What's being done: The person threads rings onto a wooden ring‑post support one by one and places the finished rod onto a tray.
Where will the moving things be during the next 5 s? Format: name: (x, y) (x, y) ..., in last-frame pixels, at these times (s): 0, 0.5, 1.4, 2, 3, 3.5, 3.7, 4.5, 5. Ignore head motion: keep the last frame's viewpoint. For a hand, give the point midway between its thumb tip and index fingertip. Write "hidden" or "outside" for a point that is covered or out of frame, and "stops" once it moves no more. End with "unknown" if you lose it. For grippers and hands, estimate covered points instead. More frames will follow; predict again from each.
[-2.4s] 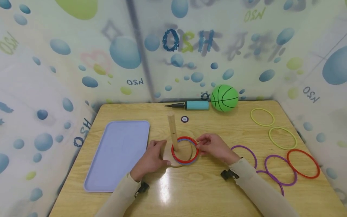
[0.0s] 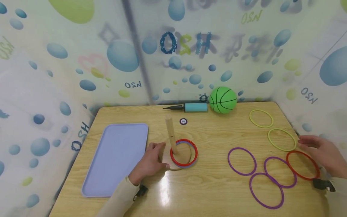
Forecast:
red plastic ring: (303, 165) (304, 168) (283, 155) (270, 147) (236, 132) (219, 124) (207, 121) (175, 124) (183, 135)
right hand: (297, 140) (294, 152) (288, 147) (279, 140) (248, 127) (232, 118) (221, 115) (187, 118) (192, 129)

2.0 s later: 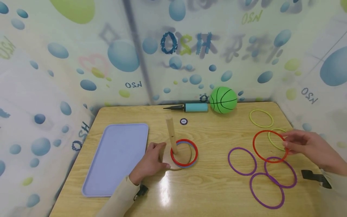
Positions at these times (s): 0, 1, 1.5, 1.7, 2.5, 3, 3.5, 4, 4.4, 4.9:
red plastic ring: (271, 146) (237, 132) (219, 123) (208, 121) (176, 123) (183, 134) (184, 145) (185, 149) (185, 151) (184, 152)
right hand: (279, 140) (248, 127) (233, 118) (221, 115) (187, 117) (192, 129) (192, 139) (192, 144) (192, 146) (195, 147)

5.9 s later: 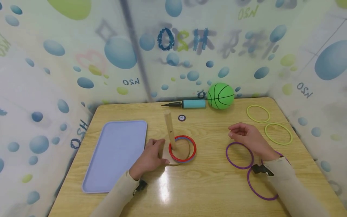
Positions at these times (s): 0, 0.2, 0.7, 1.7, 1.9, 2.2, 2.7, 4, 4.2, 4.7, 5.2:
purple plastic ring: (240, 156) (240, 156) (240, 156) (234, 149) (232, 147) (230, 145) (224, 143) (171, 117) (170, 121) (176, 131) (181, 140)
right hand: (226, 132) (233, 132) (239, 141) (237, 140) (236, 139) (235, 137) (231, 133) (184, 111) (182, 115) (185, 126) (190, 134)

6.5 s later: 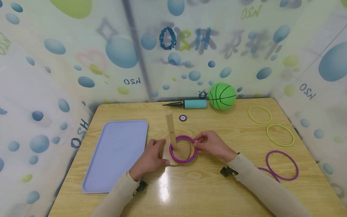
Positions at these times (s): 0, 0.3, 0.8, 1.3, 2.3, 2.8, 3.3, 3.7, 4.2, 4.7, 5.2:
purple plastic ring: (282, 166) (282, 166) (282, 166) (282, 166) (282, 166) (282, 166) (281, 165) (277, 159) (266, 148) (251, 137) (238, 129)
right hand: (191, 143) (195, 142) (206, 137) (229, 133) (277, 136) (279, 147) (278, 152) (278, 149) (272, 140) (258, 132) (250, 125)

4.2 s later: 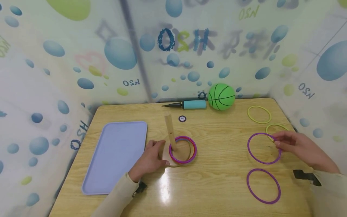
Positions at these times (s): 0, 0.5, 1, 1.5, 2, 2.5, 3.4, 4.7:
purple plastic ring: (265, 148) (249, 137) (236, 129) (220, 123) (193, 117) (171, 119) (182, 137) (183, 148)
right hand: (271, 140) (257, 132) (249, 125) (234, 119) (209, 111) (185, 113) (191, 131) (191, 142)

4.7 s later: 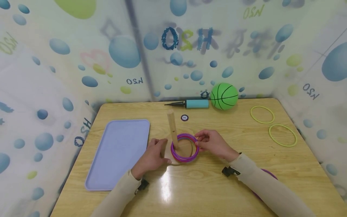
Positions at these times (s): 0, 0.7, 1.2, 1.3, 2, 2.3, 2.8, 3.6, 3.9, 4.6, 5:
purple plastic ring: (266, 186) (266, 186) (266, 186) (266, 186) (266, 186) (265, 184) (258, 171) (241, 151) (236, 145) (221, 127) (206, 118)
right hand: (193, 141) (205, 137) (237, 137) (241, 138) (258, 160) (257, 165) (256, 158) (247, 142) (243, 136) (233, 121) (219, 110)

